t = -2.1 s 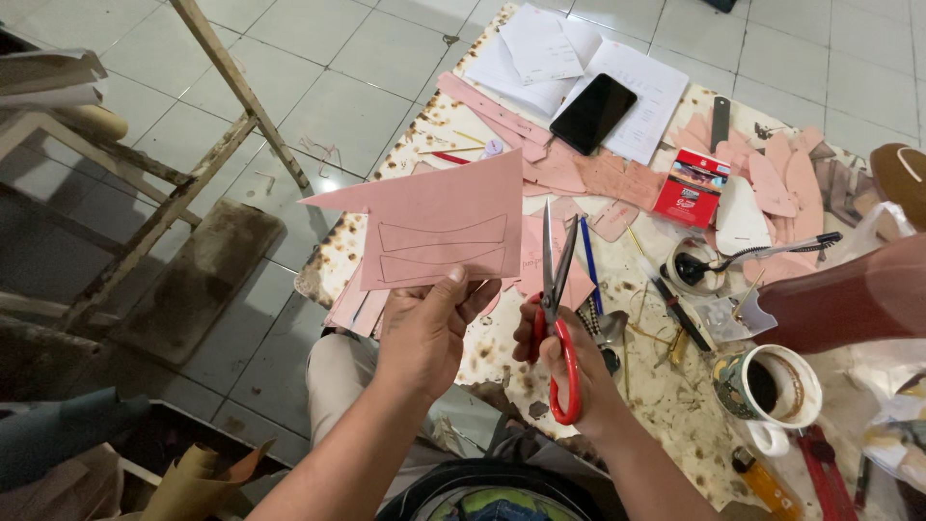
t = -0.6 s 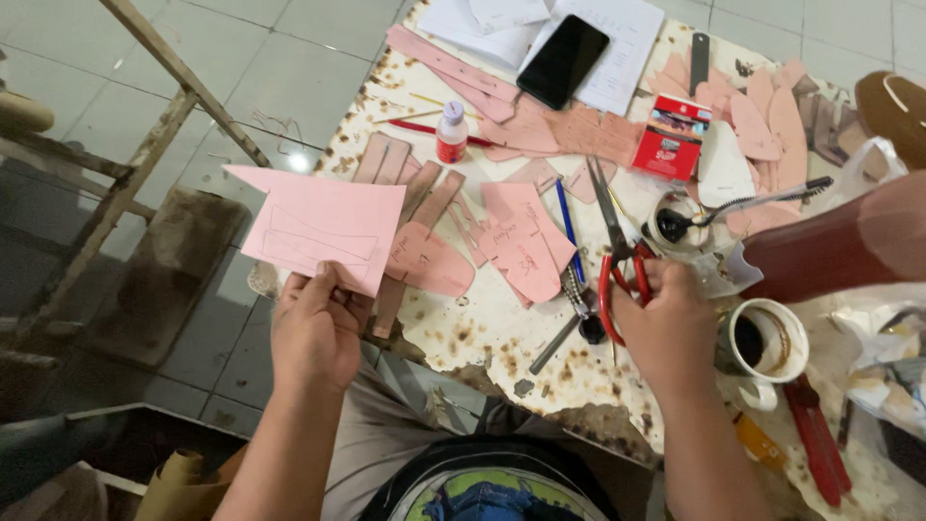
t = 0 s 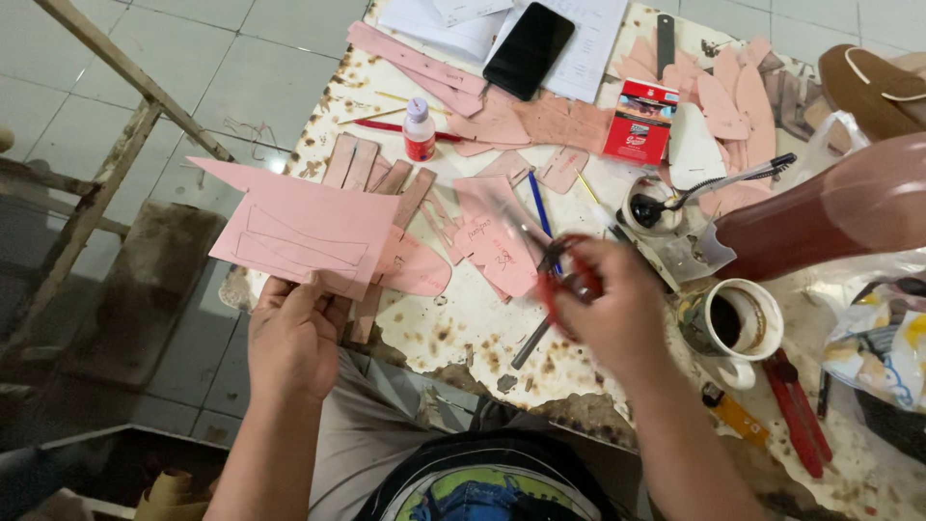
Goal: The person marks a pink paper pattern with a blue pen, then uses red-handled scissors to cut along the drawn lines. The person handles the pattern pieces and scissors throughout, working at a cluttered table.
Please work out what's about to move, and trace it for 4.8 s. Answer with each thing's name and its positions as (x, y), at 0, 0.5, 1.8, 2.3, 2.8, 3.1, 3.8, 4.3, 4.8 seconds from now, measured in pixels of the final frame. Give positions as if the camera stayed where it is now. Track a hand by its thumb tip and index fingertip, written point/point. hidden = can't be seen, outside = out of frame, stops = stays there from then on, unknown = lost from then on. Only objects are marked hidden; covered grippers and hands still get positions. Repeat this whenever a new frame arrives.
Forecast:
pink paper sheet with drawn outlines: (307, 229) (306, 228) (208, 246) (341, 234) (405, 211) (412, 211) (418, 215) (423, 213) (414, 216)
red-handled scissors: (551, 256) (496, 258) (563, 224) (563, 224) (563, 224) (563, 224) (553, 234) (570, 224) (589, 277)
metal spoon: (532, 340) (532, 340) (532, 340) (524, 366) (545, 369) (552, 385) (577, 362) stops
pink pattern piece with handwriting: (493, 236) (500, 211) (537, 210) stops
left hand: (311, 274)/(316, 257) (310, 272)/(316, 255) (226, 289)/(220, 271) (353, 285)/(357, 282) (413, 263)/(426, 254) (417, 266)/(427, 258) (419, 269)/(433, 264) (426, 268)/(439, 263) (417, 267)/(432, 262)
right hand: (547, 285)/(576, 252) (503, 286)/(525, 248) (552, 304)/(554, 276) (523, 382)/(520, 353) (535, 419)/(551, 387) (546, 436)/(554, 410) (588, 288)/(598, 269) (606, 256)/(606, 235) (565, 343)/(562, 296)

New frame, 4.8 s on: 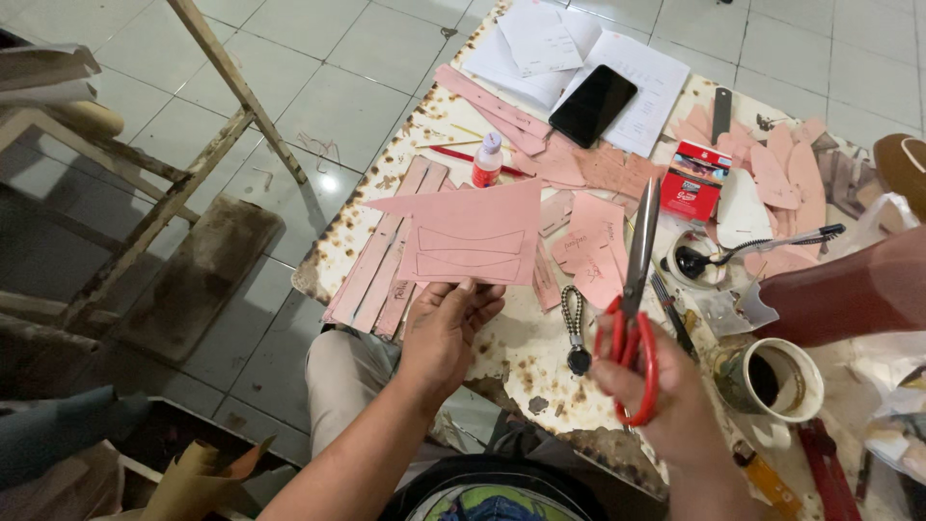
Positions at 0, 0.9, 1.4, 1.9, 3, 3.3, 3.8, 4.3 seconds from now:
pink paper sheet with drawn outlines: (470, 234) (456, 236) (476, 236) (481, 246) (475, 253) stops
red-handled scissors: (631, 307) (576, 344) (555, 348) (553, 342) stops
left hand: (465, 280)/(479, 278) (474, 280)/(485, 280) (494, 290)/(522, 283) (500, 301)/(527, 294) (498, 306)/(525, 298) stops
right hand: (596, 371)/(598, 328) (567, 382)/(551, 348) (539, 378)/(529, 347) (540, 374)/(529, 353) (538, 374)/(528, 352) (539, 375)/(528, 354) (539, 375)/(529, 359) (538, 377)/(529, 364)

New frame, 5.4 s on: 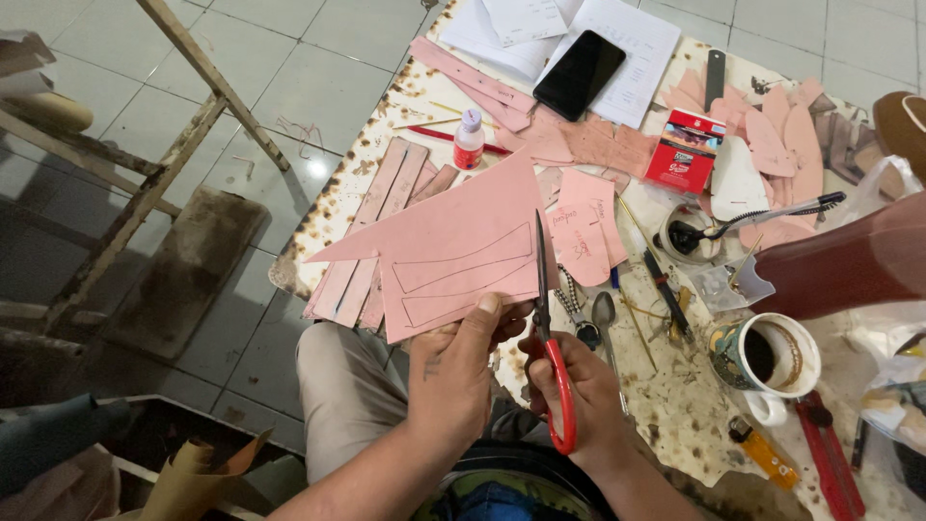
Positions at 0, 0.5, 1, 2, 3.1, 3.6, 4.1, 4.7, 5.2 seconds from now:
pink paper sheet with drawn outlines: (462, 247) (461, 250) (465, 258) (483, 237) (506, 249) (522, 244) stops
red-handled scissors: (546, 327) (544, 330) (545, 333) (555, 367) (562, 368) (566, 364) (570, 360) (574, 359) (572, 352)
left hand: (486, 303)/(512, 296) (488, 302)/(512, 292) (490, 310)/(513, 311) (483, 302)/(497, 298) (498, 314)/(509, 323) (505, 319)/(508, 315) (508, 311)/(500, 295) (510, 310)/(482, 305) (505, 309)/(478, 303)
right hand: (535, 359)/(525, 348) (536, 360)/(523, 354) (537, 365)/(521, 351) (582, 393)/(523, 392) (586, 411)/(551, 388) (580, 409)/(556, 384) (581, 398)/(566, 382) (596, 401)/(580, 371) (600, 394)/(584, 361)

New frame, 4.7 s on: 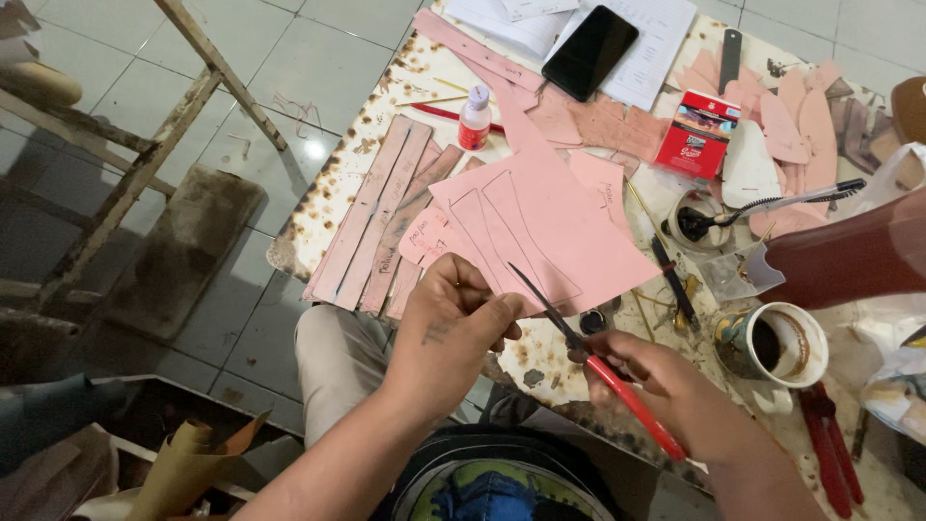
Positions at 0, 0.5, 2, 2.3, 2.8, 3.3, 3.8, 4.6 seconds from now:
pink paper sheet with drawn outlines: (538, 227) (534, 225) (515, 215) (520, 220) (519, 217) (517, 217) (517, 213) (477, 214)
red-handled scissors: (577, 346) (576, 339) (569, 336) (574, 335) (575, 332) (572, 335) (571, 331) (566, 330)
left hand: (515, 296)/(486, 290) (510, 295)/(483, 288) (503, 296)/(502, 278) (506, 300)/(491, 276) (509, 297)/(499, 269) (506, 299)/(498, 272) (503, 290)/(502, 275) (486, 277)/(487, 270)
right hand: (600, 389)/(583, 358) (603, 382)/(587, 348) (588, 375)/(570, 349) (594, 383)/(582, 346) (596, 379)/(583, 343) (590, 378)/(575, 345) (589, 374)/(566, 354) (589, 365)/(558, 360)

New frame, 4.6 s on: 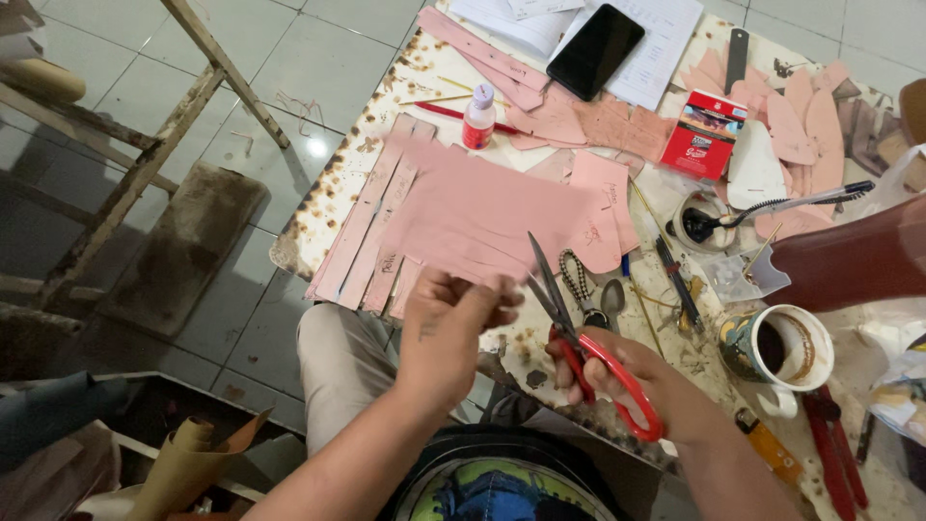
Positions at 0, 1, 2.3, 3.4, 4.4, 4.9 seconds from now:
pink paper sheet with drawn outlines: (480, 214) (449, 197) (538, 207) (527, 216) stops
red-handled scissors: (569, 331) (604, 305) (551, 336) stops
left hand: (490, 277)/(491, 271) (454, 250)/(452, 251) (478, 272)/(481, 241) (474, 273)/(481, 250) stops
right hand: (592, 366)/(560, 361) (636, 343)/(577, 327) (561, 381)/(547, 358) stops

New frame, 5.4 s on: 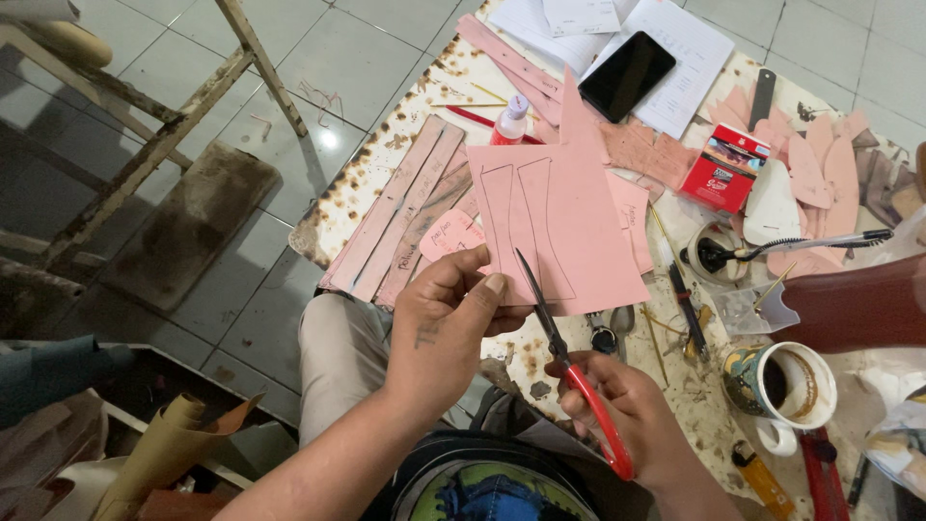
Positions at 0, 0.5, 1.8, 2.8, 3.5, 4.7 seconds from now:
pink paper sheet with drawn outlines: (557, 226) (555, 227) (558, 243) (559, 246) (559, 248) (560, 256)
left hand: (494, 279)/(503, 256) (493, 280)/(505, 255) (496, 282)/(500, 282) (498, 284)/(502, 284) (497, 284)/(497, 285) (502, 292)/(500, 294)

